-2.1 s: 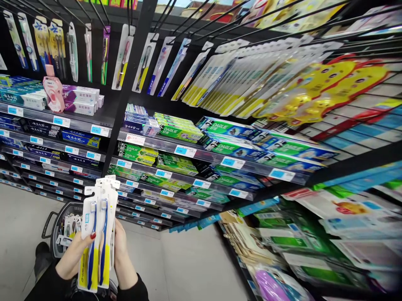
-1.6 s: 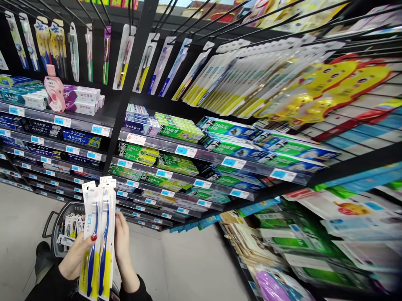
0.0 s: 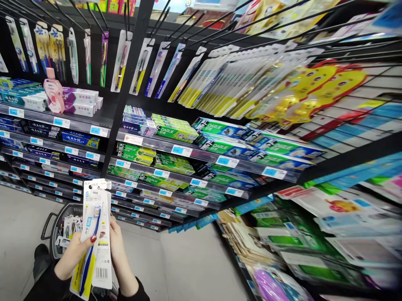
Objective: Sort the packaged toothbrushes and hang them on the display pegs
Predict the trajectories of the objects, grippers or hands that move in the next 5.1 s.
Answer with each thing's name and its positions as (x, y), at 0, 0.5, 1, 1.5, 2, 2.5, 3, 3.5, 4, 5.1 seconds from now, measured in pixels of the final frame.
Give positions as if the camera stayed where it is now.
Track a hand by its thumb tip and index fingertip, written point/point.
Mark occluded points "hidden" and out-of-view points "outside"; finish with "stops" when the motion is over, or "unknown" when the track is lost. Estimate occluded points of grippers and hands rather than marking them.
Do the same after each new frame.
bunch of packaged toothbrushes: (95, 237) (92, 227) (101, 233) (97, 231) (98, 235) (99, 236) (95, 233) (94, 234) (87, 232) (93, 239)
left hand: (99, 235)/(104, 231) (94, 233)/(102, 229) (100, 237)/(83, 207) (100, 239)/(99, 221) (100, 244)/(102, 220) (103, 250)/(105, 223) (99, 240)/(101, 220) (94, 225)/(101, 221) (94, 231)/(94, 219) (99, 245)/(100, 224)
right hand: (105, 219)/(103, 220) (106, 221)/(106, 226) (124, 207)/(110, 210) (111, 212)/(104, 217) (116, 211)/(109, 211) (115, 214)/(108, 217) (100, 224)/(103, 218) (108, 221)/(106, 221) unknown

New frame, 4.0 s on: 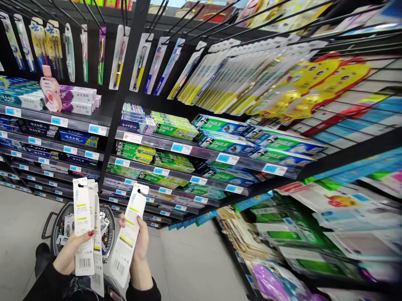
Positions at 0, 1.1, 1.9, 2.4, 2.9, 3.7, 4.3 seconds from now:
bunch of packaged toothbrushes: (87, 232) (92, 239) (92, 242) (95, 249) (97, 253) (95, 251) (87, 241)
packaged pink toothbrush: hidden hidden hidden hidden hidden (102, 275) (124, 246)
left hand: (93, 231)/(94, 218) (98, 245)/(99, 224) (97, 246)/(94, 236) (98, 262)/(101, 247) (92, 242)/(106, 246) (98, 255)/(104, 246) (87, 242)/(91, 235)

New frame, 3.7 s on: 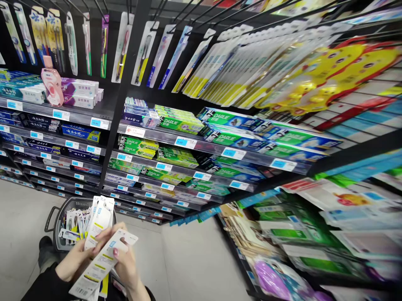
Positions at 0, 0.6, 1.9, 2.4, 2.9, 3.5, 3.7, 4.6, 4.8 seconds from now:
bunch of packaged toothbrushes: (97, 242) (89, 233) (97, 242) (95, 242) (92, 246) (92, 240) (90, 239) (92, 239) (91, 243)
packaged pink toothbrush: (104, 264) (125, 238) hidden hidden hidden hidden hidden hidden hidden
packaged teal toothbrush: hidden hidden hidden hidden (95, 250) (108, 255) (128, 244) hidden hidden
left hand: (100, 246)/(106, 238) (89, 233)/(93, 227) (99, 243)/(106, 236) (99, 240)/(102, 233) (91, 239)/(97, 233) (93, 233)/(99, 228) (90, 233)/(96, 228) (83, 229)/(88, 220) (88, 233)/(91, 229)
right hand: (114, 249)/(110, 239) (124, 215)/(121, 211) (112, 221)/(110, 215) (103, 221)/(109, 211) (109, 228)/(107, 219) (112, 238)/(117, 234) (128, 213)/(144, 195) (111, 212)/(119, 201) (105, 217)/(113, 206)

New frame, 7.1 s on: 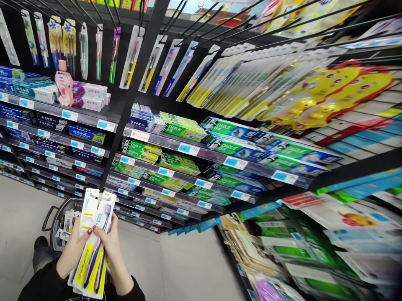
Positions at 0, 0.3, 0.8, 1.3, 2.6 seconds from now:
bunch of packaged toothbrushes: (93, 243) (95, 240) (97, 240) (96, 243) (94, 233)
left hand: (91, 227)/(89, 215) (85, 222)/(84, 216) (88, 223)/(90, 219) (95, 232)/(96, 230) (98, 234)/(102, 228)
right hand: (95, 226)/(108, 211) (106, 223)/(115, 211) (108, 224)/(113, 211) (100, 222)/(108, 207) (120, 211)/(124, 210)

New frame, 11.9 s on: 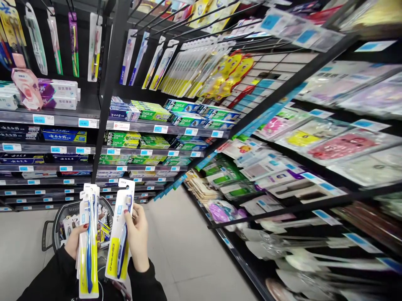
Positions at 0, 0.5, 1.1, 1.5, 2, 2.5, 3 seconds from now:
bunch of packaged toothbrushes: (89, 240) (89, 242) (93, 240) (98, 239) (96, 235) (95, 234) (101, 237)
packaged blue toothbrush: (121, 230) (120, 236) (111, 232) hidden hidden hidden hidden
packaged blue-and-white toothbrush: hidden hidden hidden hidden (106, 236) (125, 229) (118, 234)
left hand: (90, 226)/(99, 217) (88, 230)/(101, 218) (94, 229)/(102, 223) (98, 229)/(102, 223) (95, 223)/(101, 219) (96, 227)/(103, 225) (96, 232)/(102, 228)
right hand: (125, 209)/(127, 205) (123, 209)/(121, 208) (113, 208)/(115, 212) (109, 216)/(111, 211) (108, 224)/(107, 219) (127, 221)/(130, 223) (119, 219)/(123, 223)

